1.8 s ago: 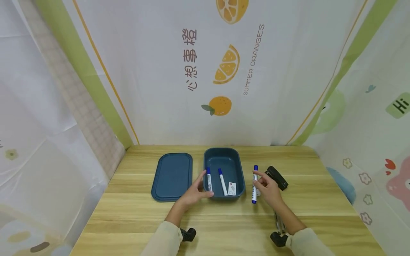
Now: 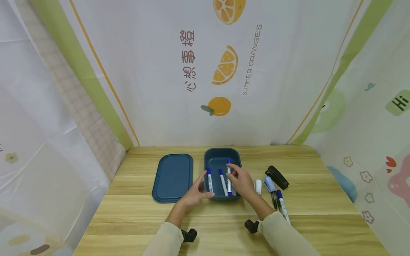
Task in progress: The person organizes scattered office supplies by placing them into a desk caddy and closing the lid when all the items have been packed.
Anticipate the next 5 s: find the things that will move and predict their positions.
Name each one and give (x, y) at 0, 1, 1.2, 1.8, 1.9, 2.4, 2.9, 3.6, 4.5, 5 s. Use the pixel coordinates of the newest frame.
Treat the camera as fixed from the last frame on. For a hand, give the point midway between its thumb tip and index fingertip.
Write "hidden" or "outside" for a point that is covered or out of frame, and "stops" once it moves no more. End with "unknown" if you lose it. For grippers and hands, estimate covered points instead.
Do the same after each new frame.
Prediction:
white marker with blue caps at both ends: (229, 177) (215, 179) stops
right hand: (224, 170) (213, 172) (214, 173) (222, 173) (223, 174) (230, 177) (240, 181) (251, 187) (269, 196) (276, 199)

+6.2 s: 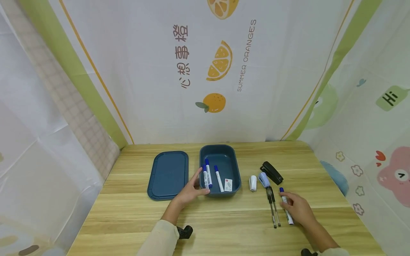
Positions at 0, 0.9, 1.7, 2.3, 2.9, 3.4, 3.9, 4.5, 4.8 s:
white marker with one blue cap: (286, 206) (282, 201) (263, 184) (247, 175) (231, 171) (224, 171) (220, 171) (214, 178) (214, 178)
right hand: (277, 199) (274, 193) (255, 177) (238, 169) (223, 166) (215, 166) (212, 165) (215, 168) (220, 169)

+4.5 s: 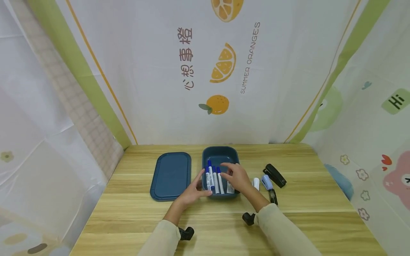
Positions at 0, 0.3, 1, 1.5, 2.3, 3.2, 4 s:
right hand: (217, 170) (223, 171) (235, 176) (242, 180) (254, 189) (268, 196) (272, 199)

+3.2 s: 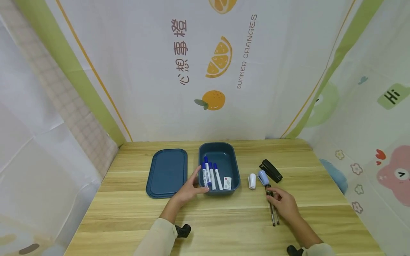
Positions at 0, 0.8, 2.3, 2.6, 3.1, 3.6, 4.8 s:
clear pen with black cap: (274, 206) (275, 205) (276, 197) (272, 194) (260, 185) (242, 176) (226, 170)
right hand: (264, 194) (268, 196) (269, 191) (266, 187) (254, 179) (236, 171) (220, 165)

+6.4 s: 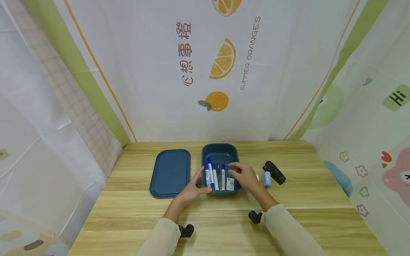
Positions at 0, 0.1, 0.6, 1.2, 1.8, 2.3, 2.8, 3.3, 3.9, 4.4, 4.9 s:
clear pen with black cap: (270, 205) (270, 205) (270, 205) (270, 205) (270, 205) (270, 205) (270, 205) (275, 210) (271, 212) (270, 211) (261, 201)
right hand: (226, 169) (227, 170) (235, 173) (242, 179) (252, 187) (257, 192) (260, 196) (261, 200) (261, 201) (261, 200) (258, 191)

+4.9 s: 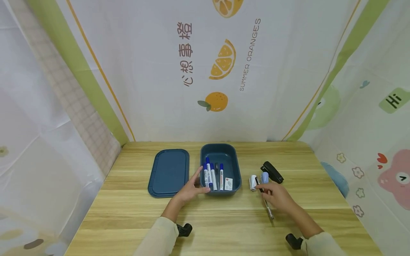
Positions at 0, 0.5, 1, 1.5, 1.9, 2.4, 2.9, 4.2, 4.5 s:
clear pen with black cap: (264, 198) (253, 191) (244, 183) (234, 175) (227, 172) (224, 172) (224, 172) (220, 177) (220, 177)
right hand: (256, 191) (246, 184) (237, 176) (228, 169) (222, 165) (218, 165) (217, 166) (226, 166) (231, 167)

